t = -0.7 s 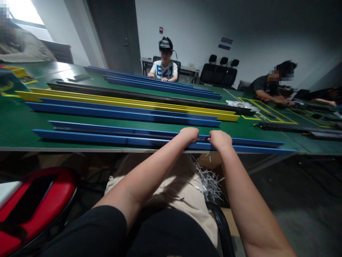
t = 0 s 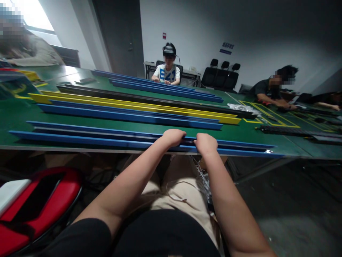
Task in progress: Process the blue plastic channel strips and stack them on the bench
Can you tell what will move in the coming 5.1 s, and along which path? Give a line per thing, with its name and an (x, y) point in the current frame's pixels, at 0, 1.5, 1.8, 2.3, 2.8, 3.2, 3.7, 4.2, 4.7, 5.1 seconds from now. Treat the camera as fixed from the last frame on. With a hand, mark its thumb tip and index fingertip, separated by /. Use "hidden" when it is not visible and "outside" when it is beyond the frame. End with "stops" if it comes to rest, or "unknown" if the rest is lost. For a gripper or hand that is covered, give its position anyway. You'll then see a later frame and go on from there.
blue plastic channel strip: (144, 141) (125, 140) (125, 140) (126, 141) (126, 140) (125, 140) (125, 140) (109, 139) stops
left hand: (184, 141)/(183, 139) (169, 141)/(169, 138) (169, 141)/(169, 137) (172, 141)/(169, 139) (188, 143)/(185, 140) (197, 145)/(195, 141) (197, 144)/(195, 141) (174, 141)/(172, 140) stops
right hand: (196, 141)/(198, 141) (206, 144)/(208, 142) (206, 143)/(208, 142) (206, 143)/(208, 142) (206, 143)/(208, 141) (206, 143)/(208, 141) (206, 143)/(208, 142) (183, 140)/(185, 139) (208, 141)/(210, 140) (210, 144)/(214, 144)

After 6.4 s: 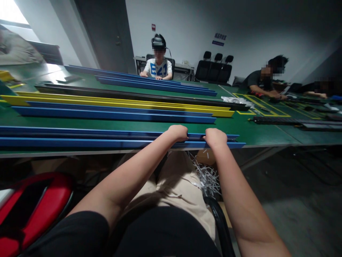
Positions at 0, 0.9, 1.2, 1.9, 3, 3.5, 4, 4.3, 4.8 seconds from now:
blue plastic channel strip: (102, 139) (92, 140) (85, 140) (85, 139) (96, 139) (90, 139) (80, 140) stops
left hand: (189, 139)/(185, 136) (170, 137)/(166, 135) (167, 137)/(165, 135) (167, 137)/(165, 134) (190, 138)/(189, 136) (188, 138)/(188, 137) (170, 138)/(168, 137) stops
right hand: (204, 137)/(208, 136) (182, 136)/(185, 135) (181, 136)/(186, 134) (198, 136)/(203, 135) (197, 136)/(202, 134) (195, 136)/(201, 135) (186, 138)/(187, 134) (194, 139)/(196, 135) (198, 138)/(197, 135)

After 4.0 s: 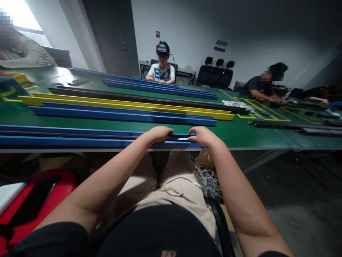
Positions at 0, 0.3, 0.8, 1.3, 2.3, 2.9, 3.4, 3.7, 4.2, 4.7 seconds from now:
blue plastic channel strip: (91, 138) (91, 137) (91, 138) (91, 138) (93, 139) (95, 138) (99, 139) (97, 139) (93, 138) (93, 139)
left hand: (172, 139)/(170, 137) (172, 139)/(171, 137) (172, 139)/(171, 136) (172, 139)/(171, 136) (172, 139)/(172, 136) (175, 139)/(175, 136) (189, 140)/(188, 138) (192, 140)/(193, 138) stops
right hand: (188, 138)/(189, 135) (196, 140)/(197, 136) (199, 140)/(198, 137) (200, 139)/(198, 140) (199, 137)/(199, 138) (201, 134)/(198, 125) (202, 135)/(201, 125) (203, 135)/(199, 130) (201, 137)/(198, 138) (202, 137)/(198, 139)

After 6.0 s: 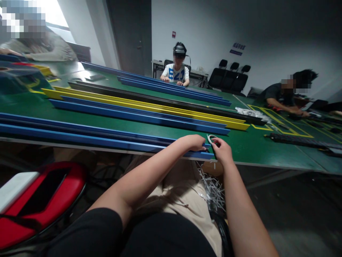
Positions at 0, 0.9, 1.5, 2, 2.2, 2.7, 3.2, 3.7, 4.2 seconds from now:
blue plastic channel strip: (102, 138) (101, 138) (100, 138) (103, 136) (108, 135) (119, 132) (118, 135) (81, 96) (78, 5)
white tape roll: (213, 139) (198, 121) stops
left hand: (206, 150)/(203, 147) (203, 158)/(195, 146) (192, 155)/(193, 147) (169, 149)/(172, 136) (187, 152)/(187, 150) (142, 133)/(155, 130) (133, 136)/(143, 128) (90, 104)/(104, 100) (97, 49)/(110, 57)
right hand: (213, 143)/(212, 140) (200, 125)/(196, 120) (191, 141)/(188, 141) (199, 140)/(199, 145) (211, 138)/(209, 142) (220, 137)/(217, 137) (213, 145)/(216, 142) (192, 155)/(195, 149) (184, 162)/(179, 154)

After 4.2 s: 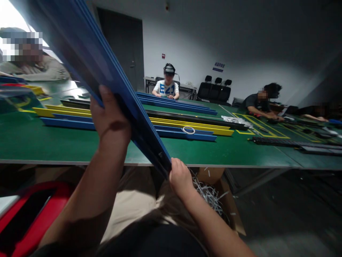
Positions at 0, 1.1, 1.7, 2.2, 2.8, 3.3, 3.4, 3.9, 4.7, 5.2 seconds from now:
blue plastic channel strip: (85, 54) (225, 132) (205, 150) (188, 153) (190, 152) (198, 151) (198, 151) (198, 151) (199, 151) (204, 151)
left hand: (98, 82)/(107, 84) (182, 146)/(184, 135) (178, 151)/(180, 147) (178, 152)/(175, 151) (176, 149)/(172, 147) (175, 147)/(172, 146) (175, 147)/(172, 146) (175, 148)/(172, 147) (177, 149)/(174, 146) (175, 154)/(175, 145)
right hand: (175, 168)/(170, 161) (204, 144)/(197, 131) (193, 157)/(189, 145) (186, 158)/(185, 146) (183, 158)/(184, 144) (181, 154)/(183, 143) (181, 153)/(184, 143) (184, 150)/(184, 144) (187, 146)/(186, 145) (193, 147)/(192, 147)

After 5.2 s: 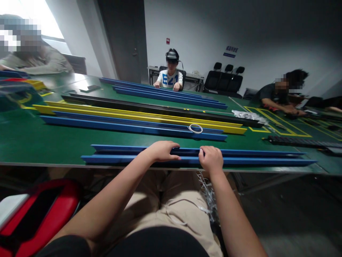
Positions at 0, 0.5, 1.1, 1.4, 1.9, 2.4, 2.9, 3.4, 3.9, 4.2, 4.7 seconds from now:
blue plastic channel strip: (214, 156) (235, 156) (249, 158) (253, 157) (257, 157) (260, 158) (257, 160) stops
white tape roll: (196, 128) (196, 128) (196, 128) (196, 128) (196, 128) (196, 128) (194, 131) (189, 138) (183, 146) stops
left hand: (181, 159)/(180, 147) (173, 159)/(170, 146) (172, 162)/(174, 146) (166, 159)/(167, 145) (179, 159)/(178, 145) (183, 157)/(182, 143) (177, 144)/(177, 142) (177, 144)/(177, 139) (177, 146)/(178, 145) (179, 148)/(177, 148) (178, 148)/(176, 150)
right hand: (201, 150)/(199, 149) (219, 148)/(217, 150) (215, 149)/(214, 151) (222, 148)/(221, 150) (203, 147)/(203, 150) (204, 137)/(202, 134) (195, 137)/(194, 131) (190, 137)/(191, 138) (189, 148)/(188, 148) (188, 148)/(187, 149) (187, 149)/(187, 149)

